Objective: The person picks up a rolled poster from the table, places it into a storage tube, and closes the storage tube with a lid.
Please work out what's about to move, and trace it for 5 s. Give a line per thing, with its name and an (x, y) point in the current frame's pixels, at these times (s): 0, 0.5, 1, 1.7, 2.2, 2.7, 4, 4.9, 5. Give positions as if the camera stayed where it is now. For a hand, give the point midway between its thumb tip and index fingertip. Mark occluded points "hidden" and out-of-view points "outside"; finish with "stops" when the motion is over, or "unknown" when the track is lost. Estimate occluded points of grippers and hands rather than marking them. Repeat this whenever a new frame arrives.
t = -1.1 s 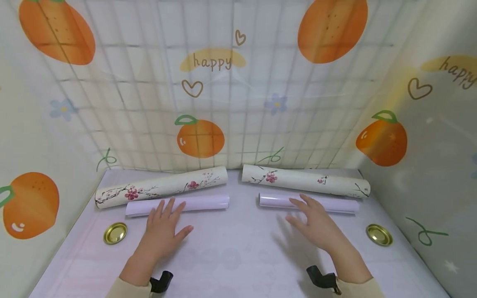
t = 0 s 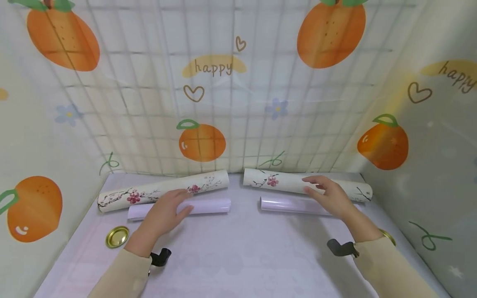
rolled lavender poster: (181, 209) (181, 209) (181, 209) (181, 209) (182, 209) (180, 210) (171, 204) (176, 205) (178, 206)
white plum-blossom storage tube: (307, 185) (307, 185) (307, 185) (307, 184) (306, 186) (307, 187) (316, 195) (314, 211) (313, 212)
right hand: (315, 184) (319, 176) (313, 175) (300, 180) (296, 180) (295, 181) (306, 190) (304, 206) (303, 207)

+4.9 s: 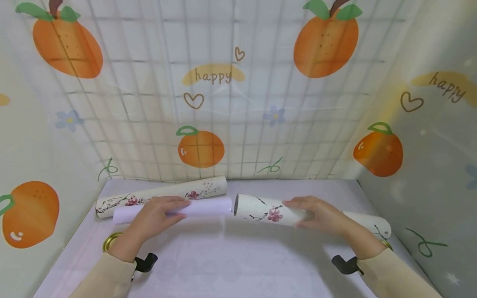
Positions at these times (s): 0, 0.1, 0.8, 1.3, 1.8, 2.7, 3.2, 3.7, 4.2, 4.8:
rolled lavender poster: (174, 210) (177, 210) (184, 211) (188, 212) (192, 214) (196, 218) (196, 216) (196, 216) (198, 218) (200, 222)
white plum-blossom storage tube: (311, 216) (310, 217) (304, 222) (301, 224) (300, 227) (298, 230) stops
left hand: (205, 208) (207, 208) (215, 209) (218, 211) (224, 214) (227, 217) (201, 211) (182, 210) (189, 214) (203, 217)
right hand: (302, 211) (301, 213) (296, 216) (292, 217) (291, 221) (289, 224) (291, 223) (292, 224) (292, 225) (288, 226)

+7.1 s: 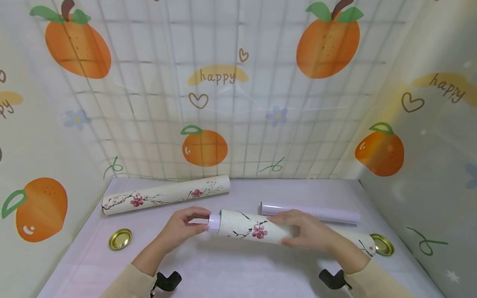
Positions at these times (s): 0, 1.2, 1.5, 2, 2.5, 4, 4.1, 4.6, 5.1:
round gold lid: (120, 239) (120, 239) (120, 239) (120, 239) (120, 239) (120, 239) (120, 238) (123, 235) (133, 228)
left hand: (225, 218) (231, 225) (220, 224) (187, 220) (160, 220) (149, 232) (150, 231) (154, 228) (163, 220)
right hand: (287, 227) (290, 231) (291, 231) (293, 230) (294, 231) stops

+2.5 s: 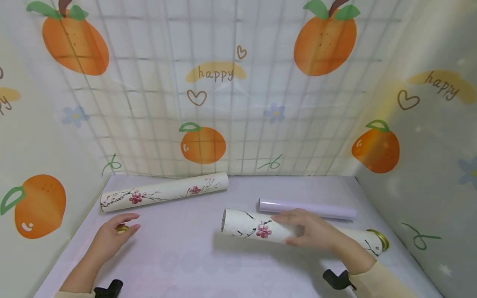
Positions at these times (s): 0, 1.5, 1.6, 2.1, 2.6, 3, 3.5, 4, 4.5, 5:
white plum-blossom storage tube: (301, 231) (301, 232) (301, 232) (302, 232) (302, 231) (302, 231) (300, 230) (298, 229) (295, 228) (290, 228)
round gold lid: (121, 229) (119, 235) (120, 234) (122, 231) (133, 224) (144, 220) (165, 215) (180, 213) (192, 212) (201, 210)
left hand: (159, 217) (148, 229) (149, 228) (153, 225) (161, 217) (172, 213) (191, 208) (204, 206) (216, 206) (223, 204)

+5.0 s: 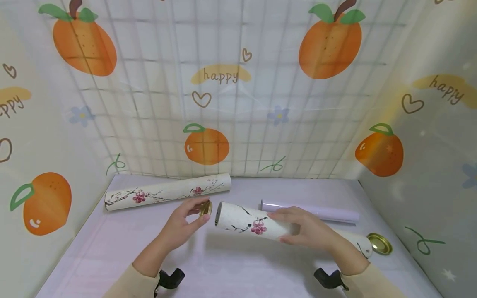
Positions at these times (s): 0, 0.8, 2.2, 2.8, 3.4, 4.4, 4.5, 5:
white plum-blossom storage tube: (293, 229) (291, 228) (288, 228) (284, 225) (284, 228) (290, 224) (290, 223) (296, 216)
round gold lid: (206, 209) (213, 212) (213, 213) (210, 211) (210, 213) (213, 216) (214, 216) (218, 214)
left hand: (226, 205) (232, 206) (231, 210) (230, 208) (228, 210) (232, 213) (232, 213) (226, 209)

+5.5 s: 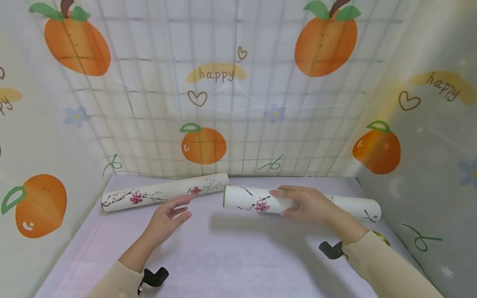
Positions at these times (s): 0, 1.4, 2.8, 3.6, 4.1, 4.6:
white plum-blossom storage tube: (301, 203) (306, 191) stops
left hand: (209, 204) (184, 191) (181, 181) (189, 185) (189, 188) (190, 190)
right hand: (290, 201) (295, 185) (298, 185) (300, 183) (299, 187) (302, 191)

